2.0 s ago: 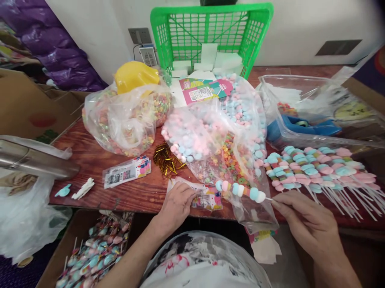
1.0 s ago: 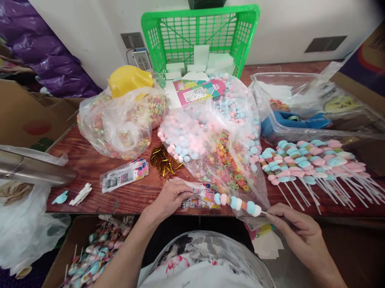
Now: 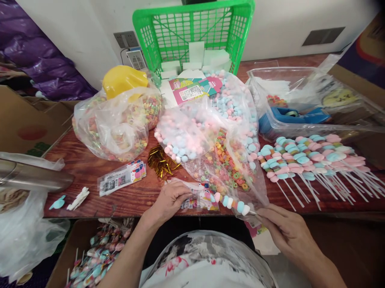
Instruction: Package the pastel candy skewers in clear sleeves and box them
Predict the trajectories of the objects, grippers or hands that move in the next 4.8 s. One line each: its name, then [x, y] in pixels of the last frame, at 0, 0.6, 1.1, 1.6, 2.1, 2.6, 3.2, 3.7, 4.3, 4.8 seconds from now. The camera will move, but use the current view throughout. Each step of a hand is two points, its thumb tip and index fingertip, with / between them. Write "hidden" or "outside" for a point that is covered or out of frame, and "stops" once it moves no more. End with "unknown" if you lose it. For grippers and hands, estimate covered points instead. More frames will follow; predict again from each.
pastel candy skewer: [232, 204] [228, 208] [218, 207] [221, 209] [236, 198] [238, 202] [199, 178] [216, 169] [216, 174] [241, 187]
clear printed sleeve: [196, 198] [202, 204] [204, 206] [204, 207] [200, 204] [202, 202] [209, 203] [209, 203] [210, 207] [201, 202]
left hand: [192, 194]/[194, 197] [202, 205]/[206, 199] [203, 201]/[209, 202] [202, 202]/[207, 198] [197, 198]/[198, 204] [198, 200]/[201, 198] [207, 198]/[209, 201] [202, 200]/[206, 204] [207, 201]/[212, 204] [195, 195]/[200, 197]
right hand: [263, 217]/[254, 216] [265, 216]/[253, 215] [250, 210]/[243, 214] [255, 210]/[246, 213] [261, 208]/[257, 213] [267, 213]/[265, 217] [224, 195]/[219, 199] [228, 192]/[223, 195] [231, 197]/[227, 198] [265, 208]/[262, 207]

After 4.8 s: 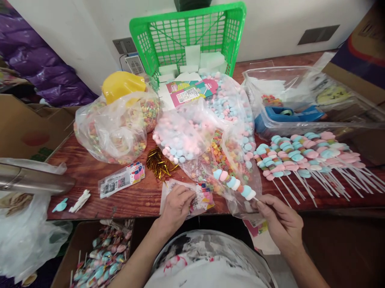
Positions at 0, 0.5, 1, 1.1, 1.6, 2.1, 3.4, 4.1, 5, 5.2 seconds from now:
pastel candy skewer: [236, 186] [234, 205] [224, 211] [219, 211] [211, 206] hidden [204, 199] [209, 210] [190, 236] [175, 231]
clear printed sleeve: [198, 202] [198, 202] [201, 206] [202, 207] [202, 205] hidden [204, 204] [210, 214] [187, 240] [173, 235]
left hand: [192, 195]/[197, 196] [193, 196]/[196, 197] [196, 201]/[200, 202] [196, 202]/[201, 203] [212, 226]/[208, 199] [222, 229]/[218, 214] [200, 191]/[208, 184] [205, 199]/[215, 197] [206, 217]/[203, 227] [191, 216]/[192, 220]
right hand: [260, 206]/[257, 205] [262, 222]/[257, 223] [261, 227]/[249, 224] [256, 224]/[244, 223] [249, 217]/[238, 215] [218, 215]/[215, 220] [212, 187]/[204, 186] [210, 192]/[205, 195] [213, 204]/[206, 209] [199, 201]/[202, 210]

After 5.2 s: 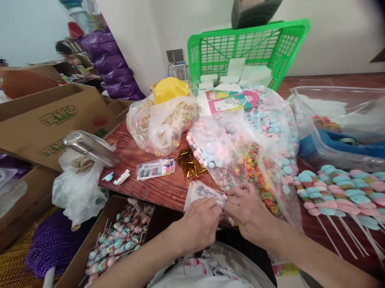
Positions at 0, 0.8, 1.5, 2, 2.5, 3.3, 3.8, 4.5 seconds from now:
pastel candy skewer: [206, 229] [165, 203] [178, 178] [194, 196] [212, 207] [218, 210] [205, 245] [197, 244]
clear printed sleeve: [203, 232] [164, 206] [178, 182] [192, 199] [211, 210] [217, 212] [201, 245] [193, 239]
gold twist tie: hidden hidden [190, 162] [205, 184] [220, 190] [225, 198] [221, 231] hidden
left hand: [219, 220]/[219, 225] [171, 188]/[175, 195] [180, 168]/[185, 167] [206, 184]/[207, 188] [221, 189]/[221, 196] unknown
right hand: [230, 208]/[231, 219] [191, 171]/[191, 174] [191, 160]/[193, 164] [210, 184]/[208, 189] [234, 199]/[221, 193] [229, 204]/[227, 209] [241, 246]/[225, 245] [221, 258]/[223, 260]

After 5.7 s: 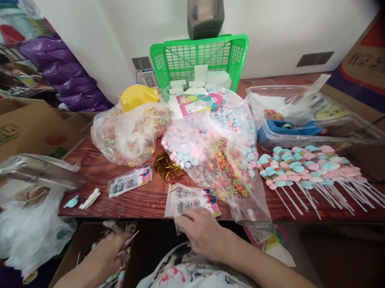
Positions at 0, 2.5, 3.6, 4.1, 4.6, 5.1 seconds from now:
pastel candy skewer: hidden [257, 204] [221, 204] [215, 204] [208, 203] [210, 206]
left hand: [135, 245]/[138, 240] [193, 202]/[191, 206] [194, 202]/[190, 205] [193, 203]/[190, 209] [192, 205]/[201, 194] [209, 213]/[202, 211]
right hand: [187, 227]/[180, 228] [292, 221]/[284, 215] [247, 208]/[239, 208] [243, 209]/[232, 209] [234, 203]/[226, 207] [236, 208]/[230, 214]

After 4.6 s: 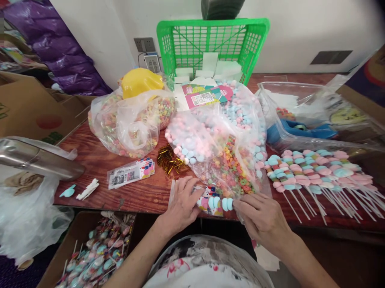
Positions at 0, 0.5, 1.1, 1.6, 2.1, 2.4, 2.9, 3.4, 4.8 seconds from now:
pastel candy skewer: [215, 203] [217, 207] [210, 211] [213, 210] [206, 208] [206, 210] [205, 214] [205, 217] [208, 224]
clear printed sleeve: [200, 204] [203, 207] [203, 211] [205, 211] [202, 209] [203, 212] [203, 215] [203, 217] [205, 227]
left hand: [196, 202]/[206, 192] [215, 213]/[207, 210] [214, 212]/[207, 212] [216, 220]/[209, 212] [218, 221]/[210, 212] [221, 225]/[212, 216] [219, 225]/[213, 219] [219, 231]/[214, 221] [219, 216]/[220, 227]
right hand: [244, 205]/[235, 208] [246, 210]/[239, 216] [236, 215]/[232, 221] [245, 207]/[239, 216] [226, 207]/[224, 211] [238, 206]/[234, 212] [231, 211]/[229, 220] [234, 213]/[234, 222] [227, 212]/[222, 217]

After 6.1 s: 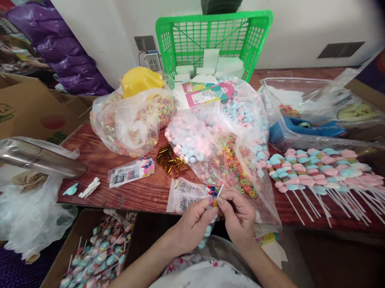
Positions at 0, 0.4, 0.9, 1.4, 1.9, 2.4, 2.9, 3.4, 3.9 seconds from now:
pastel candy skewer: [208, 226] [186, 239] [169, 231] [155, 225] [144, 219] [158, 219] [154, 217] [154, 219] [171, 216]
clear printed sleeve: [207, 230] [183, 241] [167, 235] [153, 230] [142, 225] [157, 224] [153, 222] [153, 224] [170, 222]
gold twist tie: hidden hidden hidden hidden hidden hidden hidden [172, 176] [170, 196]
left hand: [217, 208]/[216, 221] [213, 225]/[206, 237] [191, 217]/[191, 230] [174, 222]/[180, 228] [148, 202]/[151, 207] [164, 198]/[170, 202] [157, 196]/[159, 199] [160, 199]/[163, 202] [177, 199]/[181, 202]
right hand: [222, 198]/[222, 207] [216, 217]/[201, 212] [200, 210]/[191, 213] [179, 210]/[189, 223] [181, 177]/[182, 182] [184, 174]/[182, 179] [184, 186]/[182, 189] [176, 181]/[174, 187] [183, 199]/[173, 196]

